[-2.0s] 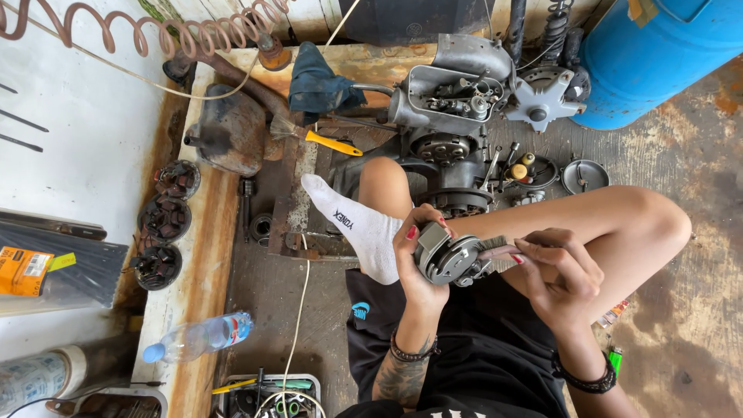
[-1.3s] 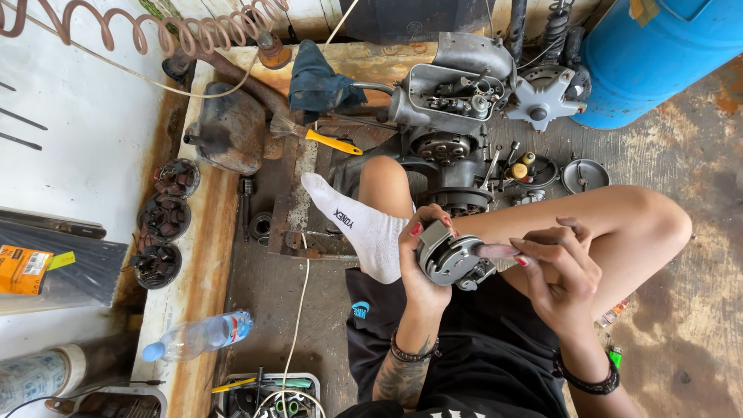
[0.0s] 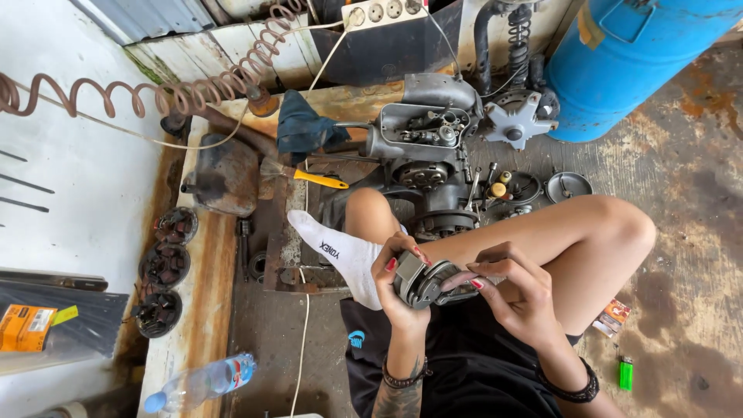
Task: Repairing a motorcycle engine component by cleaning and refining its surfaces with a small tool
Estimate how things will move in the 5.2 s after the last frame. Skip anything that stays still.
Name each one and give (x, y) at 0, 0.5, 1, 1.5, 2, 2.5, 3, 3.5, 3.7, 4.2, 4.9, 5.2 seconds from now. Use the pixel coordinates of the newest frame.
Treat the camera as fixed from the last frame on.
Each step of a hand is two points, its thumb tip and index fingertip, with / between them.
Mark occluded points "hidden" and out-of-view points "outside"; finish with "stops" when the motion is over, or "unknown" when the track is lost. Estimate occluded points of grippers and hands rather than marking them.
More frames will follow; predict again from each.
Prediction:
grey metal gear selector housing: (425, 281) (414, 276) (418, 274) (400, 282) (408, 299) (400, 302) (405, 302) (408, 299) (396, 293) (403, 311) (394, 284) (406, 237)
dirty pink toothbrush: (474, 275) (452, 299) (451, 299) (493, 274) (459, 308) (460, 328) (461, 332) (459, 338) (463, 328) (476, 322) (471, 309) (514, 258)
left hand: (395, 264)/(415, 250) (384, 261)/(404, 256) (387, 260)/(406, 249) (370, 265)/(391, 257) (379, 288)/(401, 273) (365, 286)/(392, 274) (374, 287)/(399, 274) (377, 286)/(400, 271) (358, 282)/(383, 267) (369, 304)/(392, 290) (353, 273)/(380, 258) (365, 242)/(390, 208)
right hand: (477, 285)/(474, 271) (450, 305)/(456, 303) (455, 306)/(458, 300) (492, 286)/(500, 285) (461, 319)/(457, 318) (464, 328)/(457, 328) (466, 330)/(458, 337) (463, 340)/(456, 344) (470, 341)/(457, 341) (477, 330)/(470, 325) (475, 321)/(471, 312) (520, 273)/(521, 254)

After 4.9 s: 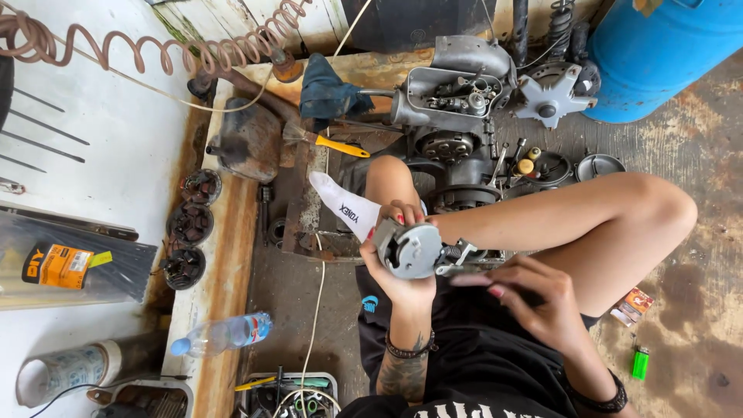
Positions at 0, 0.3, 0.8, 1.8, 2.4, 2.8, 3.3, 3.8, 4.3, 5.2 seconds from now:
grey metal gear selector housing: (412, 250) (427, 204) (428, 135) (436, 114) (416, 124) (448, 113) (426, 99) (439, 132) (456, 143) (452, 150)
dirty pink toothbrush: (488, 280) (537, 232) (539, 155) (493, 104) (485, 144) (581, 164) (503, 111) (502, 119) (502, 141) (499, 122)
left hand: (372, 236)/(399, 223) (385, 207)/(411, 174) (439, 154)/(408, 116) (413, 111)/(441, 94) (391, 119)/(427, 101) (421, 101)/(468, 86) (388, 96)/(430, 71) (413, 122)/(450, 119) (432, 129)/(462, 126) (429, 134)/(460, 131)
right hand: (491, 292)/(488, 283) (541, 246)/(544, 228) (531, 163)/(540, 158) (486, 112)/(494, 101) (482, 148)/(491, 141) (573, 165)/(590, 154) (499, 112)/(515, 107) (503, 111)/(524, 116) (491, 140)/(511, 138) (496, 119)/(508, 132)

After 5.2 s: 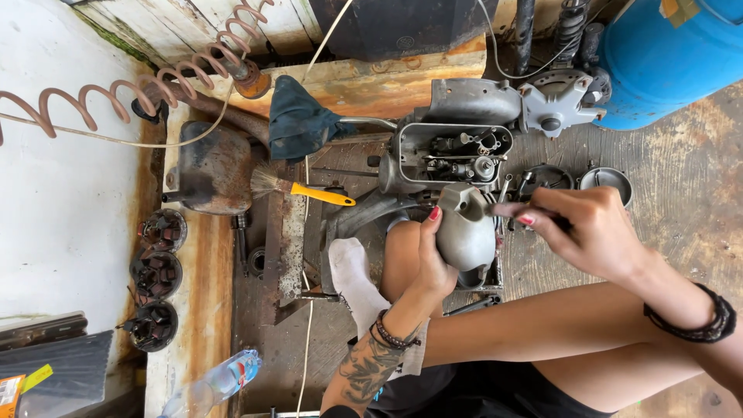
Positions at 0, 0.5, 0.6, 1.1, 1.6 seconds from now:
grey metal gear selector housing: (466, 229) (465, 230) (466, 232) (455, 233) (448, 233)
dirty pink toothbrush: (528, 212) (541, 197) (529, 236) (509, 253) (520, 228)
left hand: (438, 213)/(474, 198) (444, 234)/(453, 187) (446, 231)/(457, 189) (429, 230)/(443, 189) (421, 227)/(430, 185)
right hand: (525, 210)/(540, 226) (536, 202)/(548, 198) (527, 238)/(537, 239) (512, 253)/(518, 252) (517, 243)/(526, 241)

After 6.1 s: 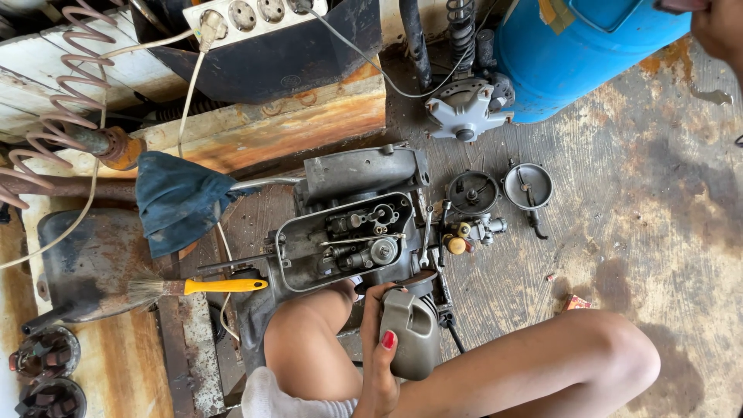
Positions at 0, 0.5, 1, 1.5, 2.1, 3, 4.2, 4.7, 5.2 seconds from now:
grey metal gear selector housing: (410, 331) (409, 329) (408, 331) (408, 332) (408, 331) (387, 320) (359, 305) (349, 314) (368, 297)
dirty pink toothbrush: hidden (678, 2) outside outside outside (549, 78) (422, 326) (423, 330) (447, 293)
left hand: (393, 338)/(398, 288) (393, 335)/(399, 287) (393, 337)/(397, 288) (393, 339)/(398, 289) (391, 336)/(396, 287) (354, 306)/(389, 282) (312, 283)/(375, 273) (273, 323)/(332, 269) (311, 309)/(346, 260)

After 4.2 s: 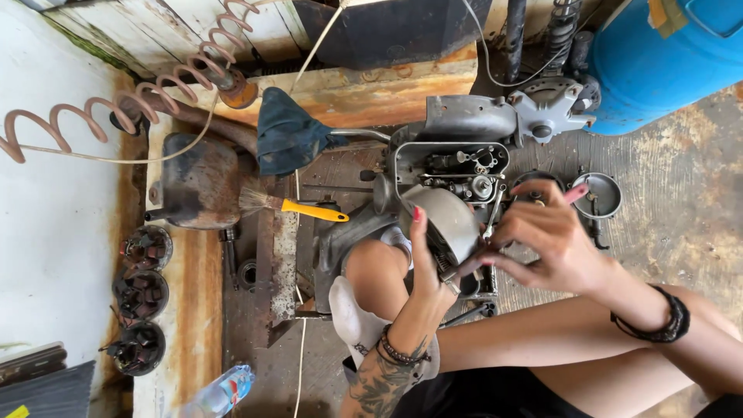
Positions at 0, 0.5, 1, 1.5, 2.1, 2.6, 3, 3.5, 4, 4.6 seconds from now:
grey metal gear selector housing: (441, 226) (435, 229) (450, 223) (442, 219) (457, 228) (445, 214) (442, 200) (453, 205) (463, 212) (456, 229)
dirty pink toothbrush: (511, 236) (514, 235) (532, 222) (521, 233) (527, 276) (513, 256) (528, 215) (528, 214) (554, 208) (519, 239)
left hand: (406, 197)/(459, 203) (370, 221)/(424, 189) (398, 223)/(435, 188) (394, 215)/(437, 180) (435, 260)/(452, 181) (439, 243)/(420, 180) (403, 199)/(438, 167) (413, 197)/(466, 180) (423, 202)/(477, 183) (421, 218)/(458, 186)
right hand: (480, 259)/(495, 250) (477, 264)/(493, 252) (506, 244)/(529, 224) (515, 239)/(525, 226) (530, 284)/(537, 279) (513, 251)/(527, 247) (521, 222)/(533, 209) (516, 228)/(530, 217) (548, 213)/(560, 214) (515, 235)/(535, 247)

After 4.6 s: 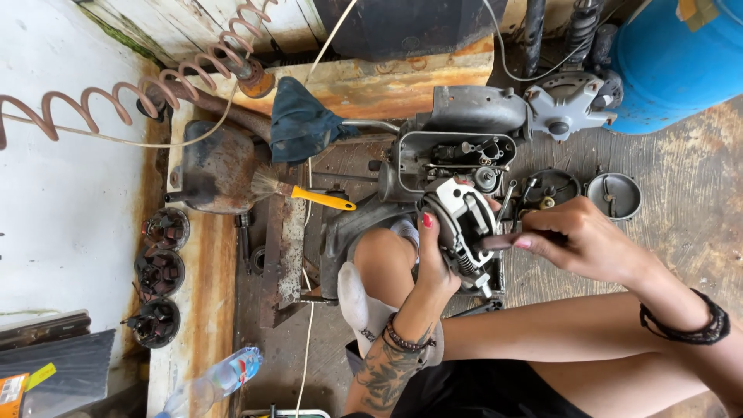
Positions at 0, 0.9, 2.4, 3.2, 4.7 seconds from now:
grey metal gear selector housing: (461, 226) (472, 238) (480, 234) (508, 255) (462, 241)
dirty pink toothbrush: (525, 239) (547, 240) (543, 234) (593, 206) (532, 233)
left hand: (427, 213)/(466, 183) (455, 216)/(490, 199) (463, 212)/(483, 189) (521, 241)/(514, 225) (450, 238)/(468, 199)
right hand: (521, 235)/(540, 248) (534, 244)/(552, 249) (545, 235)/(550, 235) (567, 223)/(593, 206) (536, 248)/(542, 248)

